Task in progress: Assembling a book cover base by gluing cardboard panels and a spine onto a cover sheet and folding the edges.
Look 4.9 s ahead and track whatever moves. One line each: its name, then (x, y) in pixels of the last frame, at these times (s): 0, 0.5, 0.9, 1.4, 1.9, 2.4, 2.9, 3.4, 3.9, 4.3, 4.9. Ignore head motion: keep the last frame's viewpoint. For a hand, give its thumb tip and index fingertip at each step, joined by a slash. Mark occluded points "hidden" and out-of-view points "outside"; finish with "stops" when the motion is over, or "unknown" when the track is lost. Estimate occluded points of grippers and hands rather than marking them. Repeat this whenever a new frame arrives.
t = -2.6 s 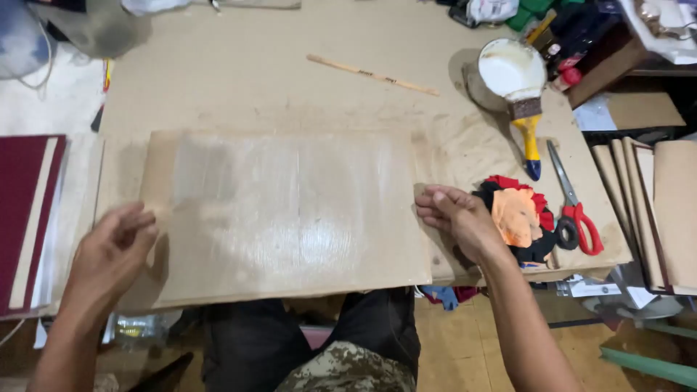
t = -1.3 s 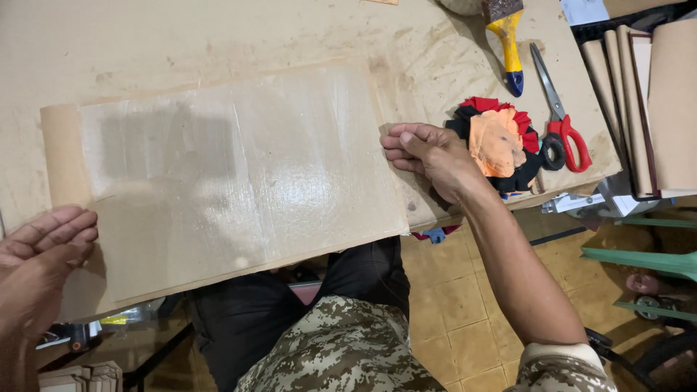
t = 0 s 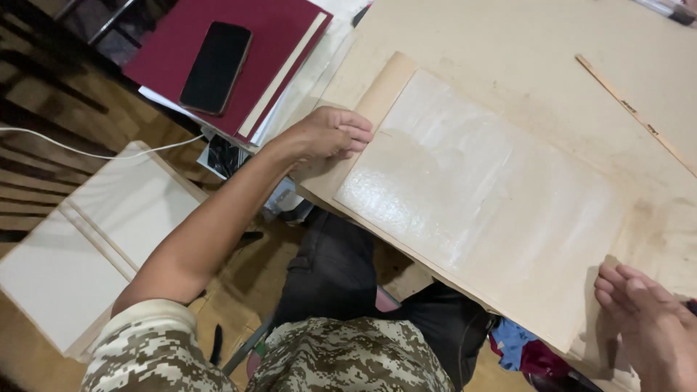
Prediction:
cream cardboard panel: (544, 253) (544, 253) (544, 253) (544, 253) (544, 253) (546, 236) outside (598, 256) (545, 234) stops
left hand: (347, 145)/(372, 131) (356, 145)/(369, 132) (354, 143)/(369, 127) (376, 163)/(381, 128) (458, 231)/(476, 199) (462, 239)/(477, 192) (445, 233)/(481, 190) (446, 233)/(481, 186) (447, 227)/(489, 186) stops
right hand: (634, 282)/(618, 271) (626, 279)/(615, 275) (628, 275)/(614, 272) (625, 271)/(612, 270) (628, 274)/(614, 262) (626, 263)/(612, 257) outside (669, 305)/(685, 285) (613, 276)/(619, 262) (611, 275)/(618, 263) (583, 267)/(615, 263)

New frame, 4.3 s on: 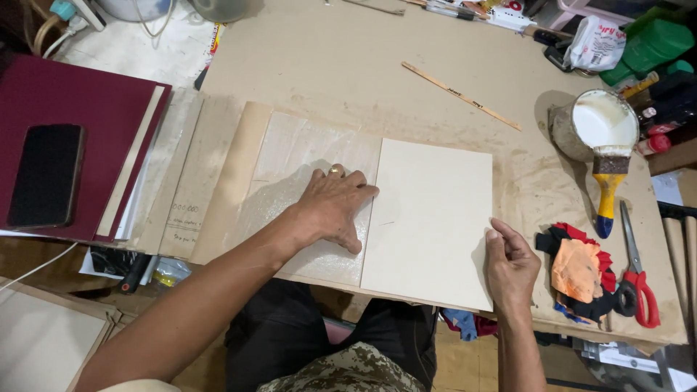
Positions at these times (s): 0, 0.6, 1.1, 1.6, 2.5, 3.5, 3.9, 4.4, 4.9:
left hand: (348, 248)/(372, 195) (349, 245)/(372, 195) (345, 245)/(370, 197) (348, 245)/(372, 195) (361, 255)/(369, 191) (357, 250)/(376, 189) (290, 208)/(278, 169) (273, 197)/(261, 173) (279, 196)/(265, 169)
right hand: (494, 233)/(495, 220) (474, 234)/(495, 220) (475, 232)/(496, 222) (473, 232)/(495, 220) (510, 258)/(507, 243) (427, 198)/(443, 175) (419, 195)/(433, 170) (413, 206)/(417, 179) (408, 210)/(405, 182)

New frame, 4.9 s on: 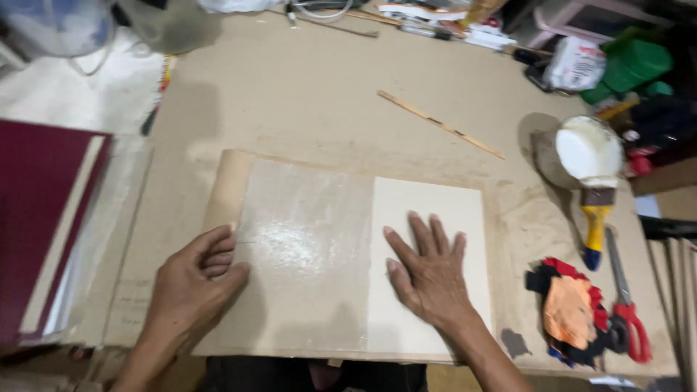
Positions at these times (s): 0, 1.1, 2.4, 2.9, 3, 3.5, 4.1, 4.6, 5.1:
cream cardboard panel: (303, 256) (303, 256) (303, 256) (303, 256) (303, 256) (256, 263) (240, 318) (241, 264) (226, 259)
thin wooden spacer stick: (440, 124) (421, 208) (372, 259) stops
narrow cardboard spine strip: (122, 237) (122, 237) (122, 237) (122, 237) (122, 237) (122, 237) hidden hidden (112, 214)
left hand: (245, 265)/(230, 228) (370, 346)/(375, 284) (368, 321)/(369, 264) (358, 296)/(376, 243) (321, 270)/(330, 230) (185, 256)/(189, 257) outside/(92, 322) (121, 236)/(134, 200) (99, 256)/(99, 233)
right hand: (392, 264)/(387, 229) (451, 264)/(451, 251) (385, 309)/(386, 272) (378, 295)/(374, 272) (387, 290)/(378, 273) (341, 264)/(346, 245) (390, 290)/(393, 257) (314, 252)/(311, 242) (380, 296)/(376, 282)

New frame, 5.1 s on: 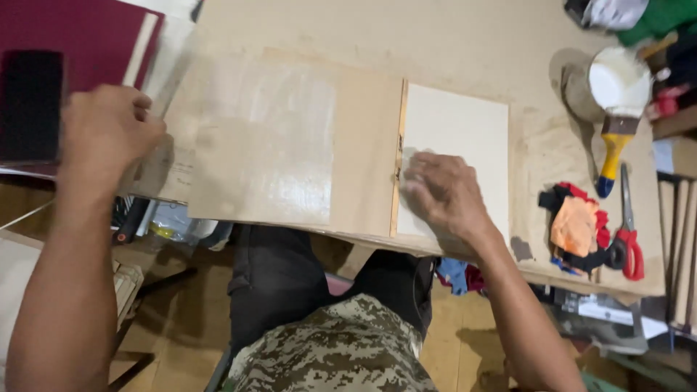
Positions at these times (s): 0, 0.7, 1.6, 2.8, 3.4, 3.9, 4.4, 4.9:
narrow cardboard spine strip: (161, 93) (385, 139) (399, 136) (394, 149) stops
left hand: (149, 130)/(148, 110) (372, 168)/(375, 157) (387, 164)/(391, 158) (384, 190)/(396, 144) (404, 143)/(407, 93) (405, 132)/(403, 102) (401, 115)/(400, 103) (403, 115)/(407, 100)
right hand: (407, 183)/(404, 173) (392, 214)/(395, 195) (393, 217)/(400, 199) (388, 218)/(392, 198) (390, 217)/(393, 189) (392, 214)/(393, 190) (402, 206)/(397, 193) (389, 218)/(395, 193)

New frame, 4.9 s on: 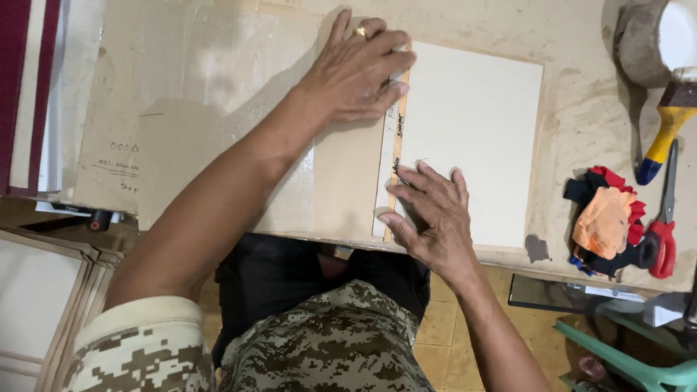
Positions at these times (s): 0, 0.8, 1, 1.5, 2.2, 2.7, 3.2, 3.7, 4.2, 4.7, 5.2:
thin wooden spacer stick: (399, 139) (399, 139) (399, 139) (399, 139) (399, 139) (395, 144) (550, 100) (351, 149) (366, 141) (374, 143) (377, 136)
left hand: (403, 87)/(408, 65) (396, 66)/(403, 67) (380, 49)/outside (390, 161)/(390, 66) (395, 163)/(402, 39) (384, 170)/(396, 40) (406, 56)/(388, 32) (355, 219)/(350, 135) (360, 203)/(363, 128) (365, 212)/(372, 132) (366, 165)/(367, 95)
right hand: (381, 221)/(389, 190) (372, 257)/(375, 211) (380, 273)/(373, 238) (422, 63)/(410, 54) (416, 49)/(413, 22) (406, 41)/(407, 33) outside (356, 255)/(353, 253) (417, 211)/(428, 191) (417, 212)/(429, 191) (427, 208)/(432, 193)

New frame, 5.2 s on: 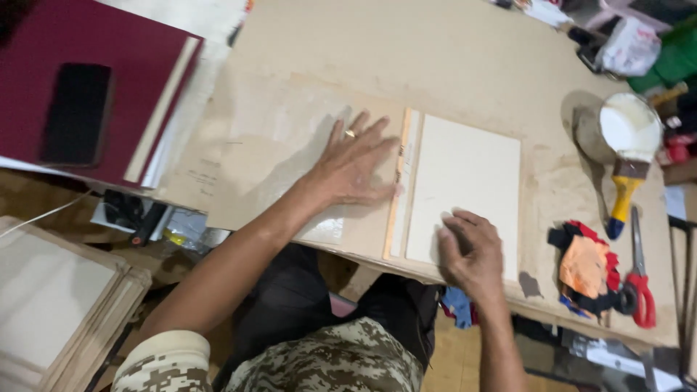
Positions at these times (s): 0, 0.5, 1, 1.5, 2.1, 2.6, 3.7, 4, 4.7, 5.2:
cream cardboard panel: (285, 161) (301, 159) (336, 95) (336, 147) (338, 160) (340, 160) (338, 158) (339, 161) (339, 165) (343, 168)
left hand: (395, 192)/(398, 143) (236, 134)/(246, 133) (187, 60)/(219, 55) (263, 135)/(260, 120) (291, 159)/(278, 135) (289, 168)/(279, 141) (292, 163)/(282, 137) (294, 163)/(282, 135) (296, 168)/(282, 142) (297, 181)/(286, 143)
right hand: (440, 234)/(444, 222) (369, 171)/(372, 159) (438, 126)/(431, 132) (424, 164)/(421, 144) (392, 227)/(392, 219) (392, 226)/(394, 219) (391, 225)/(392, 218) (394, 226)/(393, 217) (398, 147)/(404, 127) (398, 148)/(405, 131)

